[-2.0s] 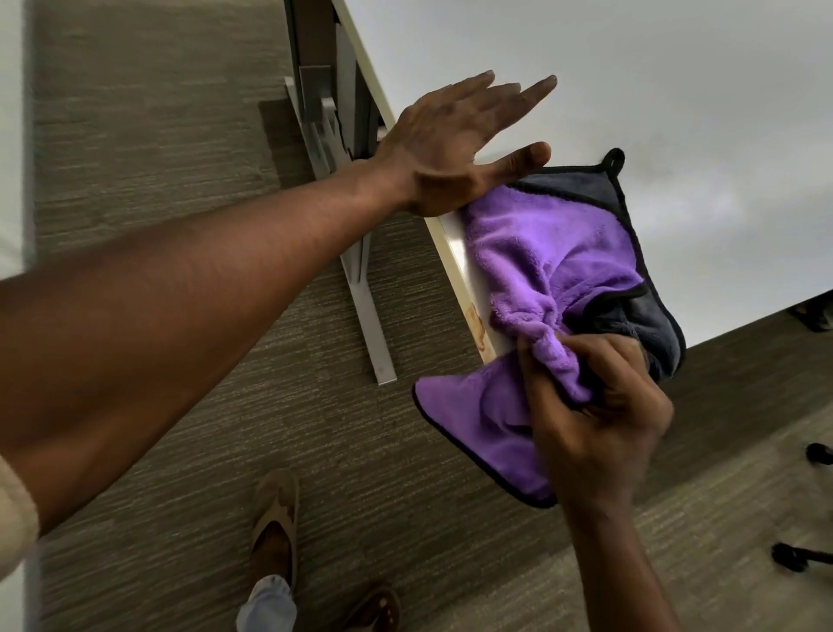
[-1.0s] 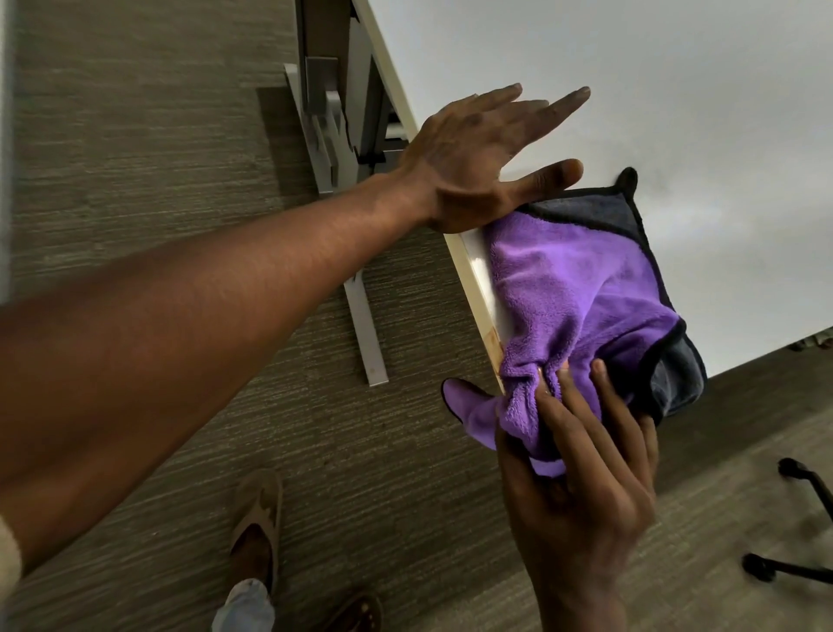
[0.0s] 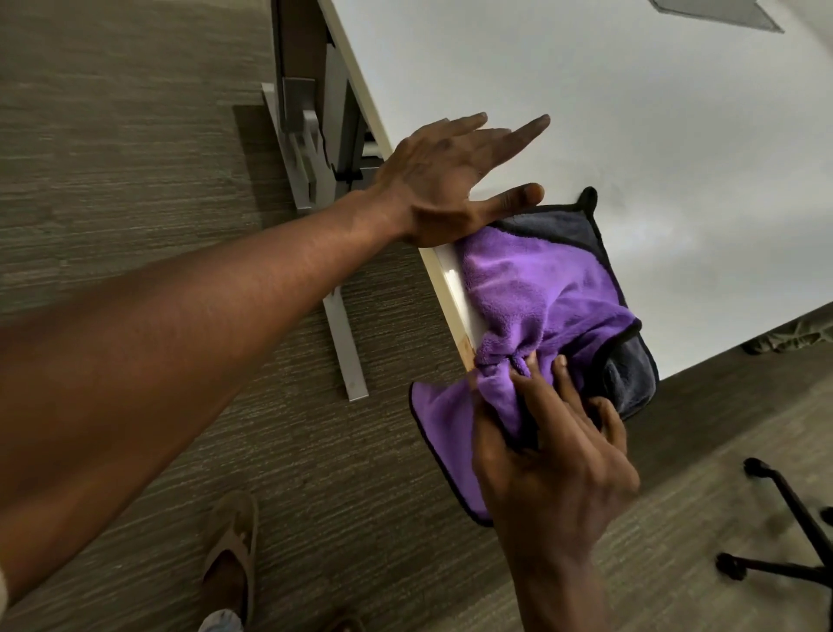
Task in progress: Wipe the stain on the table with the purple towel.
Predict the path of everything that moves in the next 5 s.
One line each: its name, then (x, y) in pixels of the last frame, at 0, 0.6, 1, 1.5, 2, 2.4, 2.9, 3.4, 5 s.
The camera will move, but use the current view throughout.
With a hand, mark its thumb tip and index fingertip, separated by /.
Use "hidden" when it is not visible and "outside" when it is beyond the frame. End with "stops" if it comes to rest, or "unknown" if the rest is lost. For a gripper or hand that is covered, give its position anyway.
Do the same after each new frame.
purple and gray towel: (540, 339) (548, 339) (540, 343) (532, 343) (531, 343) (528, 344) (530, 334) (527, 331) (510, 362)
left hand: (530, 194)/(539, 116) (528, 213)/(545, 138) (522, 211)/(536, 136) (521, 208)/(530, 132) stops
right hand: (498, 382)/(505, 381) (472, 388)/(502, 371) (494, 401)/(526, 377) (490, 361)/(511, 356) (472, 404)/(495, 356) (498, 361)/(516, 330) (458, 347)/(486, 332) (450, 351)/(471, 296) (451, 393)/(436, 377)

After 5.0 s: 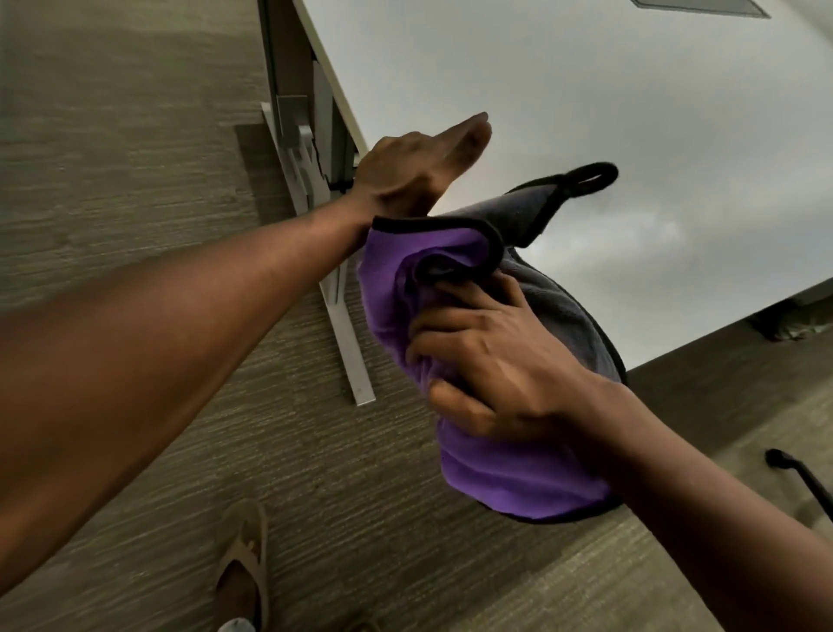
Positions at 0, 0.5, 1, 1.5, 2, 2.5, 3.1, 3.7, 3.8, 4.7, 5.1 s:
purple and gray towel: (488, 349) (481, 356) (476, 339) (521, 320) (521, 328) (511, 336) (515, 321) (511, 326) (507, 329) (502, 318) (514, 336)
right hand: (430, 381)/(420, 369) (439, 388)/(416, 337) (453, 379)/(423, 322) (452, 400)/(447, 327) (466, 412)/(496, 369) (426, 321)/(452, 266) (455, 398)/(470, 331) (445, 375)/(463, 304) (442, 360)/(465, 294) (429, 309)/(471, 244) (456, 374)/(506, 317)

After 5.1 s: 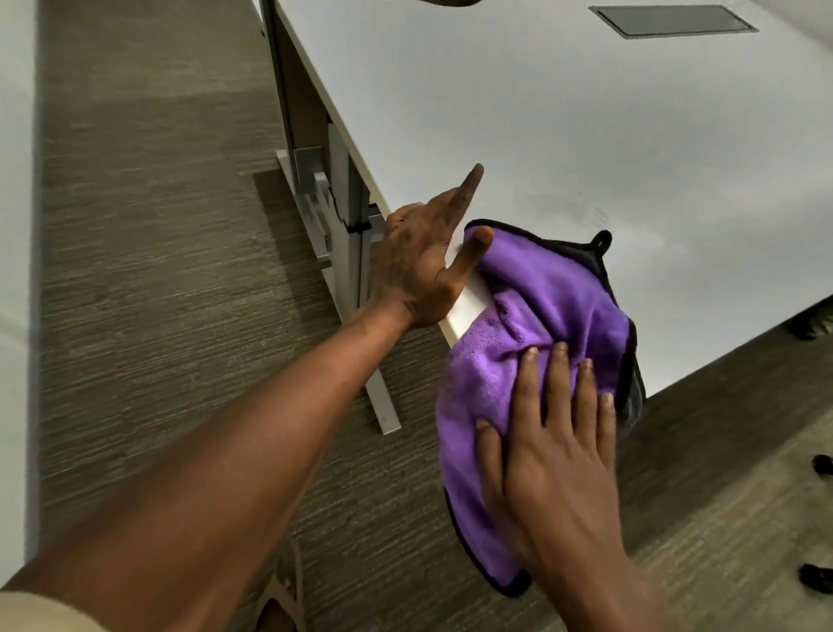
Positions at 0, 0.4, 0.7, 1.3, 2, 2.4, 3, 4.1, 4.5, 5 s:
purple and gray towel: (536, 371) (526, 353) (547, 374) (542, 378) (536, 358) (574, 376) (529, 363) (539, 376) (541, 380) (530, 375)
left hand: (486, 228)/(475, 166) (478, 224)/(470, 166) (479, 223)/(471, 164) (482, 226)/(473, 168) (482, 226)/(480, 171) (483, 230)/(478, 173) (483, 225)/(476, 174) (479, 232)/(477, 217) stops
right hand: (485, 411)/(527, 352) (463, 369)/(494, 307) (492, 448)/(515, 373) (492, 444)/(507, 379) (478, 399)/(489, 374) (568, 448)/(583, 396) (453, 369)/(446, 332) (491, 434)/(478, 391) (498, 471)/(485, 435) (486, 439)/(473, 406)

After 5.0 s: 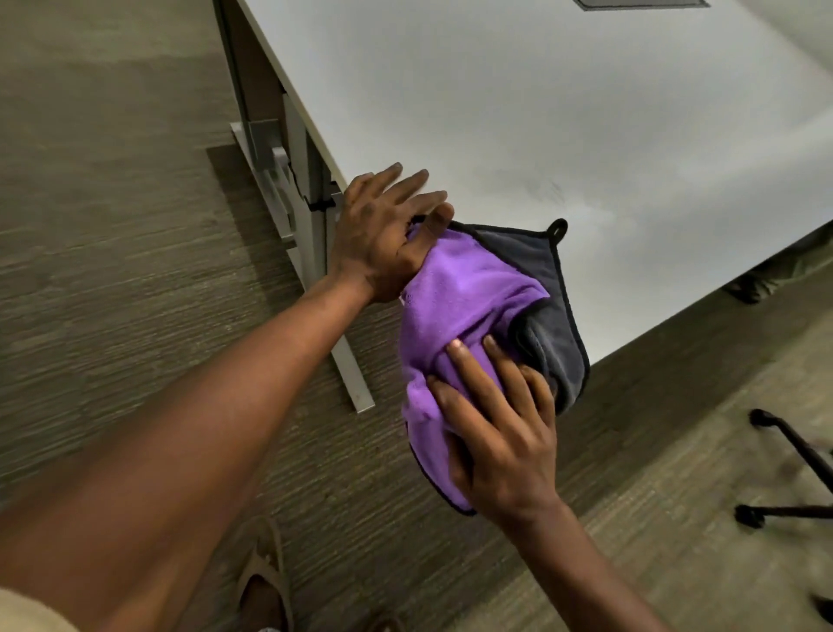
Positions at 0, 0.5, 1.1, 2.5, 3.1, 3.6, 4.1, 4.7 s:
purple and gray towel: (488, 345) (485, 341) (528, 350) (524, 282) (461, 209) (584, 206) (546, 176) (566, 178)
left hand: (442, 207)/(438, 195) (439, 206)/(439, 193) (450, 210)/(440, 150) (454, 156)/(435, 109) (454, 139)/(415, 95) (460, 167)/(432, 104) (458, 168)/(432, 107) (452, 170)/(425, 114)
right hand: (447, 408)/(436, 377) (441, 351)/(438, 323) (500, 327)/(504, 275) (488, 252)/(472, 210) (416, 186)/(408, 142) (537, 168)/(533, 135) (534, 148)/(525, 116) (531, 150)/(522, 117)

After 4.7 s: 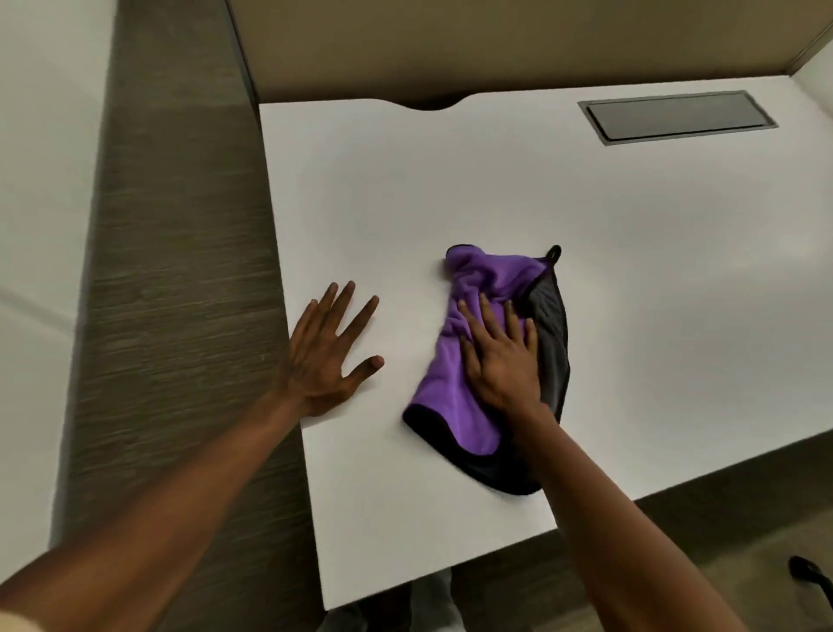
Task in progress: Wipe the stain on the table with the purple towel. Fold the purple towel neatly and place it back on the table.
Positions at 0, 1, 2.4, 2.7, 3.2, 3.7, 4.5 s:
purple and gray towel: (495, 365) (378, 381) (429, 471) (433, 478) (430, 476) (444, 482) (445, 444)
left hand: (378, 355)/(369, 299) (341, 335)/(321, 285) (426, 357)/(438, 344) (428, 349)/(442, 342) (429, 305)/(439, 302) (437, 329)/(446, 328) (418, 299)/(426, 290)
right hand: (464, 335)/(469, 298) (345, 398)/(333, 358) (439, 360)/(444, 339) (437, 368)/(450, 358) (472, 505)/(489, 506) (522, 523)/(526, 529) (551, 490)/(556, 483)

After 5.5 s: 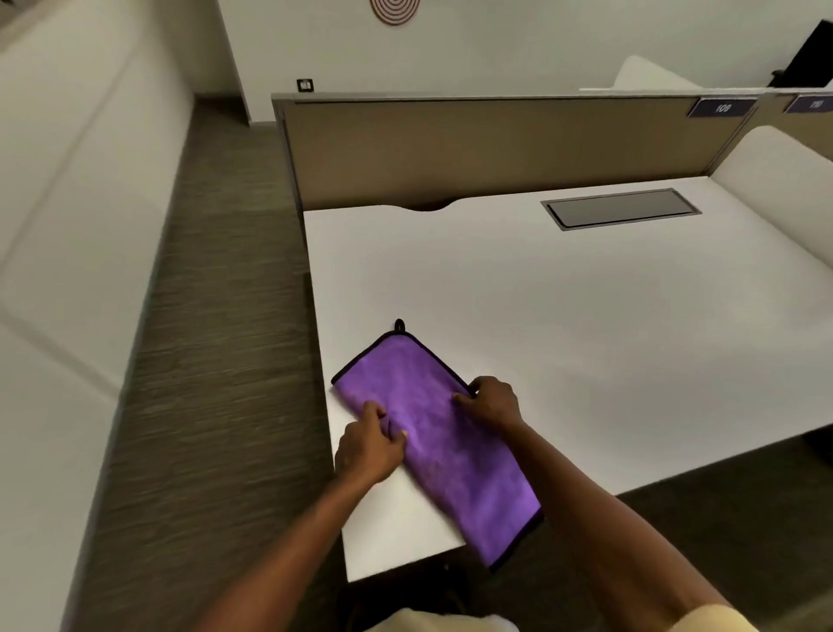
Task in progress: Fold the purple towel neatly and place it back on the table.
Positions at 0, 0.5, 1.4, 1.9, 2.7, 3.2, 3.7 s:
purple and gray towel: (436, 440) (448, 443) (458, 387) (471, 363) (428, 291) (385, 258) (347, 221)
left hand: (403, 431)/(384, 419) (410, 444)/(371, 407) (378, 380)/(382, 339) (396, 351)/(404, 322) (360, 274)/(359, 263) (347, 244)/(342, 235) (314, 217)/(304, 207)
right hand: (457, 396)/(467, 400) (458, 379)/(466, 380) (506, 362)/(497, 327) (520, 334)/(511, 307) (474, 238)/(474, 224) (418, 243)/(407, 228) (372, 208)/(376, 208)

